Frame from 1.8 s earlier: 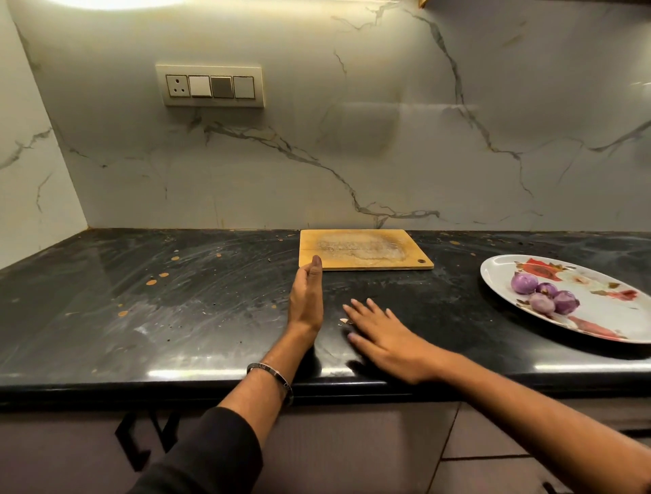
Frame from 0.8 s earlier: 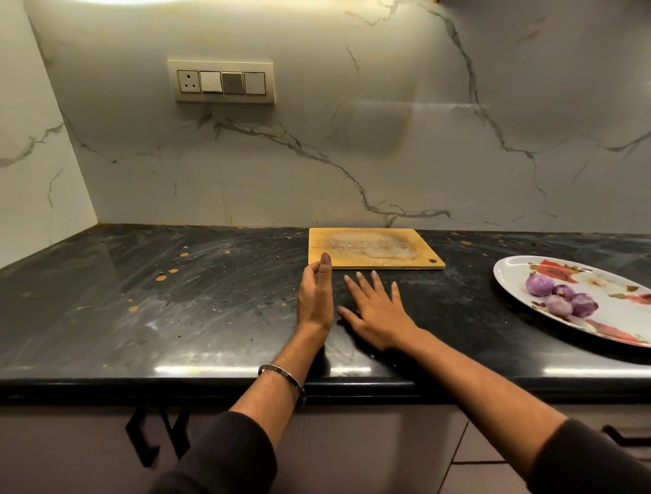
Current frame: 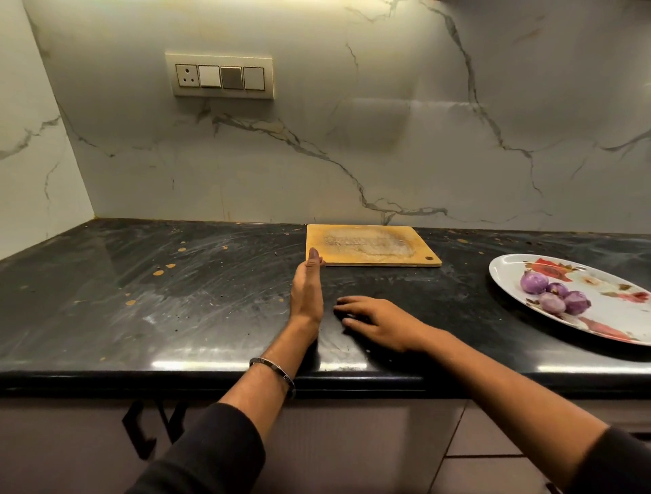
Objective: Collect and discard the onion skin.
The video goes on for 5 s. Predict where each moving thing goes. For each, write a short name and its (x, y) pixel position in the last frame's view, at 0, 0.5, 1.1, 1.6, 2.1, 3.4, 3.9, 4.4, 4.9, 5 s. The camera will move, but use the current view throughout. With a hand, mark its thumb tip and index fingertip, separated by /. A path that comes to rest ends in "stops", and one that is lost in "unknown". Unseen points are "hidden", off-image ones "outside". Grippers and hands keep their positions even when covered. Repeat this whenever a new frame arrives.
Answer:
onion skin scraps: hidden hidden hidden (320, 301) (312, 304) (346, 310) (327, 312) (323, 314) (327, 316) (328, 317)
left hand: (314, 247)/(327, 256) (305, 256)/(327, 260) (318, 278)/(335, 263) (302, 274)/(325, 259) (300, 276)/(317, 260) (332, 280)/(351, 267) (312, 281)/(335, 266) (308, 282)/(327, 271) (311, 283)/(332, 273) (313, 284)/(333, 273)
right hand: (345, 317)/(334, 305) (385, 311)/(367, 305) (331, 304)/(311, 282) (385, 300)/(391, 289) (371, 332)/(353, 318) (370, 277)/(360, 265) (393, 301)/(386, 290) (371, 340)/(350, 323) (393, 334)/(378, 322) (392, 325)/(380, 312)

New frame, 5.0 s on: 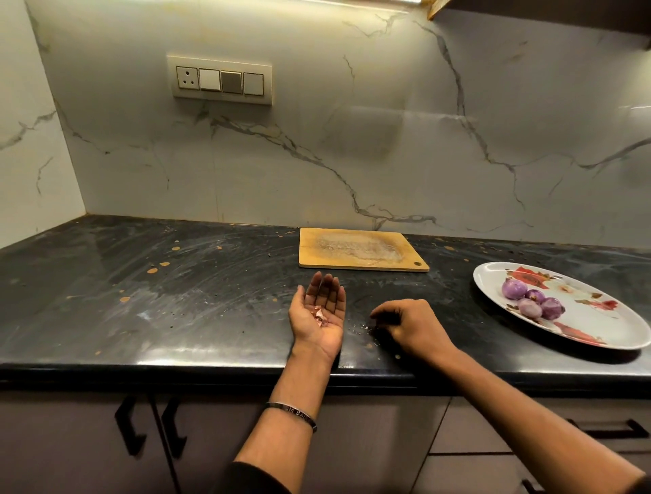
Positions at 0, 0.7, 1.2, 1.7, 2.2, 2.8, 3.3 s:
onion skin scraps: (320, 317) (326, 317) (302, 321) (311, 352) (340, 457) (338, 416) hidden
left hand: (306, 285)/(326, 275) (319, 286)/(336, 273) (284, 286)/(312, 272) (302, 314)/(327, 298) (345, 418)/(375, 413) (343, 385)/(371, 383) (343, 390)/(360, 382)
right hand: (381, 326)/(369, 313) (397, 316)/(400, 303) (332, 321)/(349, 300) (346, 350)/(334, 319) (374, 316)/(361, 302) (344, 360)/(324, 334) (345, 416)/(315, 383)

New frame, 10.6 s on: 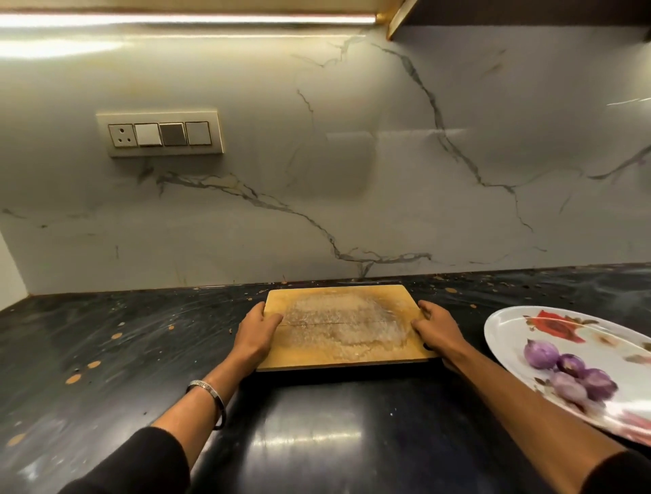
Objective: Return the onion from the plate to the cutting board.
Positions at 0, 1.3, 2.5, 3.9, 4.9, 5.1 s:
wooden cutting board: (344, 325) (348, 394) (346, 401) stops
pale pink peeled onion: (568, 387) (568, 387) (577, 387) (316, 367) (312, 370) (319, 370)
dark purple peeled onion: (598, 384) (598, 384) (597, 381) (344, 362) (355, 366) (348, 361)
left hand: (280, 314)/(270, 307) (269, 382)/(252, 359) (594, 400)/(568, 370) (323, 375)/(321, 351) (318, 385)/(319, 350) (324, 385)/(324, 352)
right hand: (417, 322)/(419, 301) (443, 389)/(444, 360) (588, 397)/(586, 364) (337, 369)/(336, 343) (343, 383)/(342, 351) (331, 377)/(341, 347)

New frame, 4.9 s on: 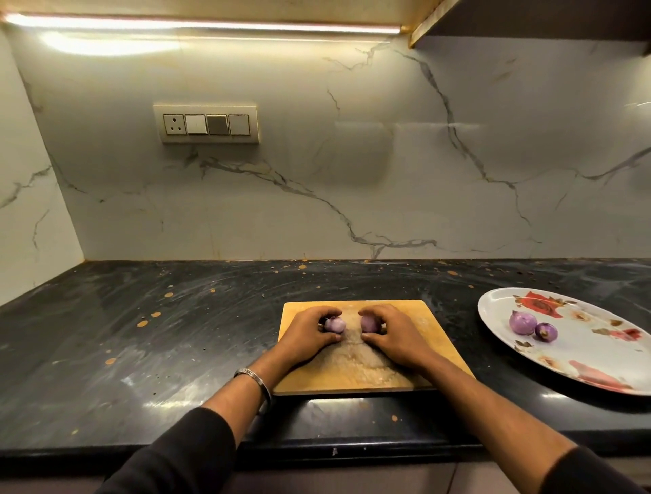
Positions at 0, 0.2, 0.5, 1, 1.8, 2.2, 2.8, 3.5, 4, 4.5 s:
large light purple peeled onion: (522, 323) (522, 323) (522, 323) (522, 323) (522, 323) (528, 322) (487, 307) (344, 334) (341, 338) (330, 341)
small purple peeled onion: (546, 332) (546, 332) (546, 332) (546, 332) (548, 331) (549, 330) (528, 314) (373, 333) (372, 339) (372, 339)
left hand: (341, 336)/(341, 310) (345, 336)/(346, 312) (348, 340)/(344, 308) (353, 336)/(347, 302) (513, 321)/(504, 295) (542, 333)/(532, 306) (495, 317)/(486, 295) (348, 342)/(345, 320) (347, 353)/(338, 314) (348, 361)/(336, 321)
right hand: (360, 335)/(360, 312) (352, 330)/(360, 307) (353, 337)/(360, 300) (357, 336)/(367, 296) (516, 326)/(522, 295) (543, 335)/(544, 316) (515, 319)/(516, 305) (361, 338)/(371, 328) (360, 348)/(371, 315) (363, 351)/(371, 318)

